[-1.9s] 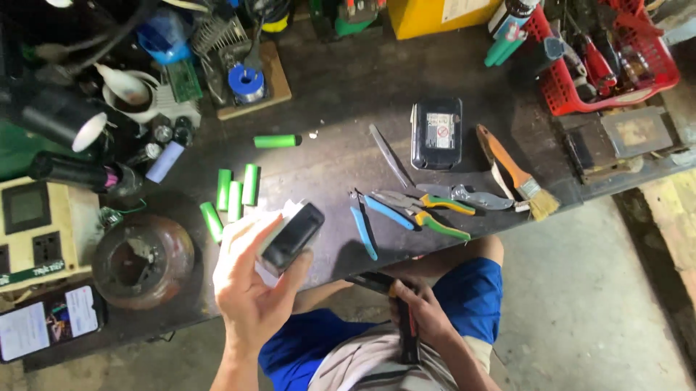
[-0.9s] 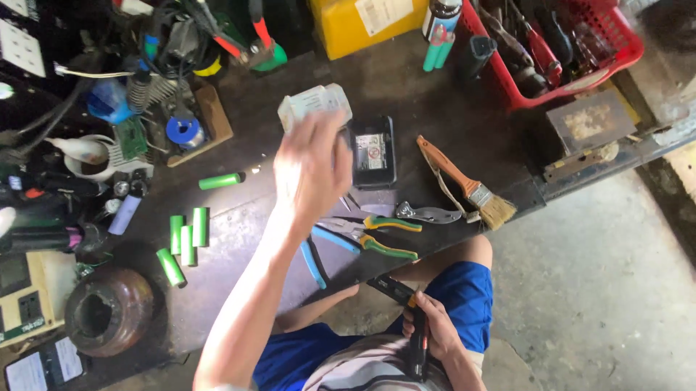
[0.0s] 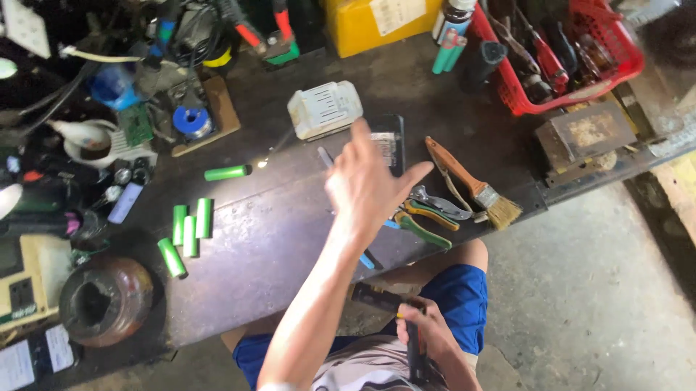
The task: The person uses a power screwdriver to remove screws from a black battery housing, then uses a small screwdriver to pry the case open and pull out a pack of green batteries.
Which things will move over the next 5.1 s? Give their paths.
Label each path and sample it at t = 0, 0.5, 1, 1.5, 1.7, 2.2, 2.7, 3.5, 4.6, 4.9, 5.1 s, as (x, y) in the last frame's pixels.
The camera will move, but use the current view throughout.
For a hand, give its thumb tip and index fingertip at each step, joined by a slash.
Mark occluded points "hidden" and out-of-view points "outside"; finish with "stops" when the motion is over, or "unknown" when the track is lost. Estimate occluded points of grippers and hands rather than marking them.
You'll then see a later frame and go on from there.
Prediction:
black and white battery housing with label: (385, 147) (279, 217) (230, 273) (208, 263) (216, 263) (223, 267) (227, 266) (222, 270) (226, 269) stops
black and yellow power screwdriver: (398, 307) (423, 367) (379, 302) (353, 306) (361, 308) (367, 305) (350, 325) (349, 326) (411, 268) (419, 260) (417, 261)
gray folding knife: (438, 203) (423, 193) stops
left hand: (431, 163)/(356, 120) (281, 249)/(262, 192) (219, 314)/(208, 254) (214, 280)/(188, 245) (223, 270)/(198, 244) (230, 273)/(201, 245) (231, 273)/(207, 241) (228, 272)/(208, 244) (227, 277)/(196, 255) (225, 280)/(193, 256) (228, 285)/(199, 253)
right hand: (397, 306)/(397, 316) (464, 360)/(443, 352) (409, 317)/(392, 296) (366, 346)/(368, 300) (377, 352)/(377, 309) (386, 342)/(378, 309) (362, 357)/(371, 321) (363, 344)/(358, 355) unknown

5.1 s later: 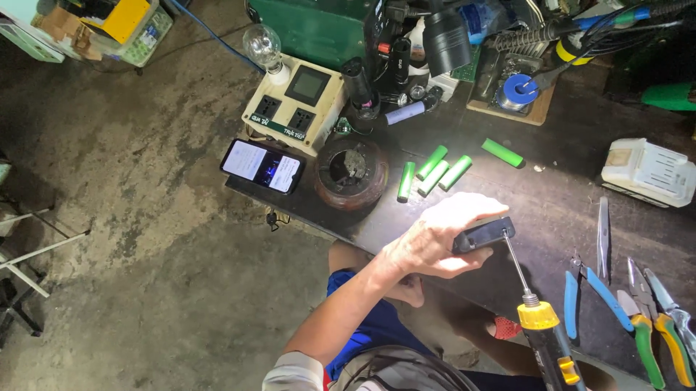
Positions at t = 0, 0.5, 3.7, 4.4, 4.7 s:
black and white battery housing with label: (483, 235) (480, 232) (478, 220) stops
black and yellow power screwdriver: (555, 353) (557, 350) (546, 368) (525, 366) (521, 366)
left hand: (492, 252)/(504, 211) (485, 255)/(508, 208) (486, 240)/(497, 199) (486, 231)/(498, 195) (486, 229)/(497, 195)
right hand: (580, 367)/(576, 380) (566, 354)/(559, 369) outside/(555, 385) outside/(546, 378) outside/(541, 377)

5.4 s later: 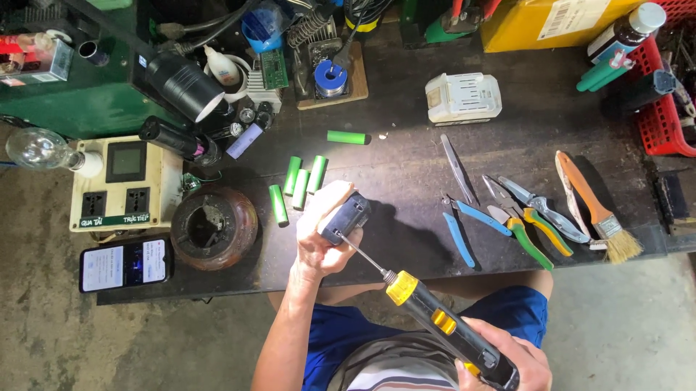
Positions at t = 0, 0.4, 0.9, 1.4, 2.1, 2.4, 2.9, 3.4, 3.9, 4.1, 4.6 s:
black and yellow power screwdriver: (444, 324) (444, 322) (446, 321) (466, 303) (458, 301) (464, 300) stops
left hand: (355, 224)/(345, 190) (355, 225)/(349, 191) (357, 224)/(349, 189) (366, 228)/(365, 181) (373, 247)/(387, 204) (357, 236)/(364, 204) (366, 230)/(366, 238) (410, 199)/(407, 207) (397, 163)/(394, 173) (397, 167)/(400, 167) (324, 256)/(323, 209)
right hand: (451, 356)/(463, 324) (453, 358)/(466, 324) (465, 361)/(463, 327) (471, 339)/(469, 316) (464, 335)/(465, 324) (472, 338)/(471, 318) (472, 335)/(471, 313) (479, 330)/(474, 312) stops

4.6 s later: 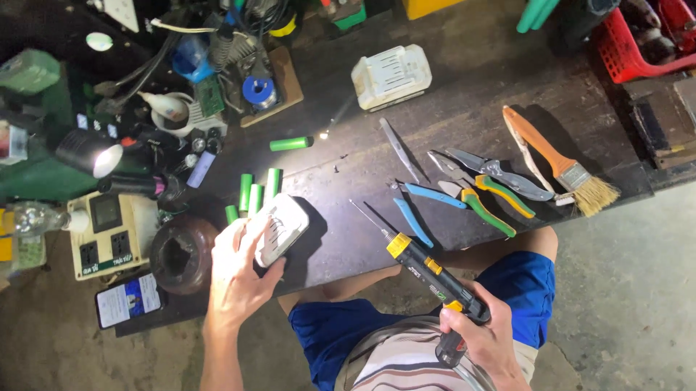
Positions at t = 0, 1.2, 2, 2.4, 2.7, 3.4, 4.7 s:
black and white battery housing with label: (281, 228) (266, 225) (293, 247) (280, 246) (267, 232) (259, 228) (260, 221)
black and yellow power screwdriver: (435, 278) (396, 302) (420, 288) (422, 313) (411, 303) (380, 283) (371, 288)
left hand: (282, 263)/(267, 220) (252, 221)/(259, 203) (325, 288)/(309, 227) (305, 264)/(291, 218) (278, 237)/(272, 198) (277, 232)/(269, 194) (276, 226)/(268, 191)
right hand: (445, 308)/(444, 293) (406, 337)/(405, 312) (425, 324)/(425, 304) (434, 347)/(428, 320) (421, 337)/(418, 313) (393, 315)/(393, 312) (384, 316)/(399, 287)

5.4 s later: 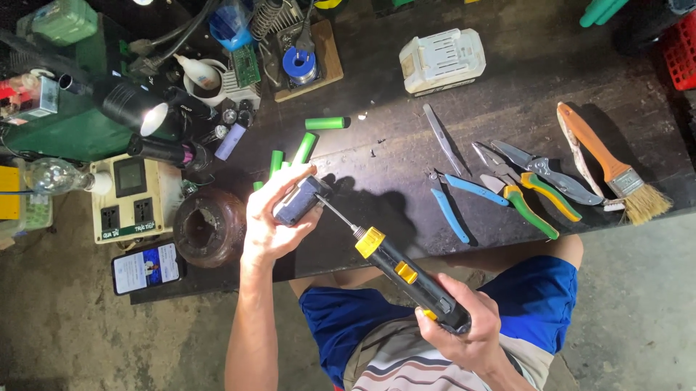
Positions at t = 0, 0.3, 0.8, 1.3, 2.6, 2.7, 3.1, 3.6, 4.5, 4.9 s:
black and white battery housing with label: (299, 201) (299, 200) (300, 201) (300, 200) (344, 224) (347, 223) (355, 223) (356, 218) (335, 207) (311, 211)
black and yellow power screwdriver: (410, 278) (410, 278) (413, 279) (414, 279) (452, 258) (453, 253) (453, 256) (450, 259) (465, 307) (436, 306)
left hand: (314, 207)/(310, 169) (314, 208)/(310, 168) (314, 207)/(311, 169) (314, 206)/(310, 169) (361, 232)/(356, 193) (365, 239)/(360, 196) (380, 241)/(375, 191) (386, 236)/(383, 174) (357, 234)/(343, 193) (328, 231)/(312, 184)
right hand: (418, 315)/(434, 281) (419, 315)/(434, 282) (420, 317)/(434, 283) (423, 317)/(437, 285) (458, 288)/(456, 269) (459, 287)/(458, 267) (458, 290)/(456, 272) (453, 293)/(456, 274) (479, 338)/(474, 315) (453, 343)/(444, 307)

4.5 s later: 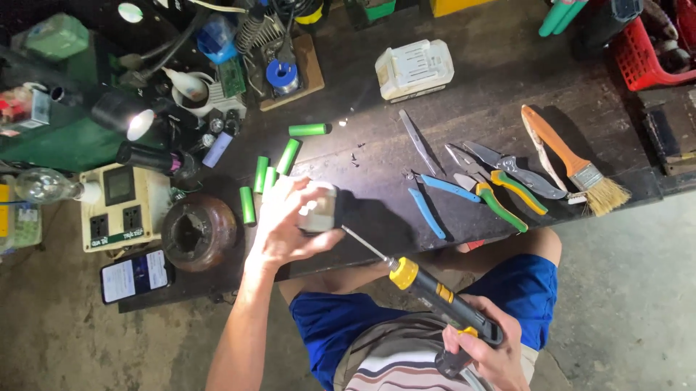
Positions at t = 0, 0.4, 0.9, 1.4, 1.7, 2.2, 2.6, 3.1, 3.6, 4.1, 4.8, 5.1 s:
black and white battery housing with label: (316, 206) (294, 211) (288, 222) (286, 222) (291, 225) (295, 225) (292, 224) (293, 224) (290, 224) (292, 223) (297, 217) (300, 195)
black and yellow power screwdriver: (443, 301) (415, 301) (397, 303) (394, 306) (396, 304) (397, 318) (394, 318) (395, 319) (395, 320) (398, 321) (411, 310) (421, 289)
left hand: (337, 231)/(323, 193) (311, 231)/(295, 186) (302, 234)/(292, 194) (297, 232)/(287, 193) (300, 236)/(288, 196) (301, 238)/(291, 200) (300, 236)/(292, 198) (301, 236)/(291, 198) (299, 236)/(291, 198) (303, 236)/(293, 198) (309, 231)/(297, 192) (314, 213)/(302, 176)
right hand: (455, 329)/(451, 308) (431, 335)/(423, 302) (413, 337)/(408, 302) (409, 342)/(405, 305) (416, 337)/(405, 307) (413, 349)/(414, 312) (414, 344)/(413, 313) (413, 346)/(413, 315) (415, 341)/(414, 314) (413, 347)/(417, 316) (423, 349)/(424, 312) (432, 325)/(431, 301)

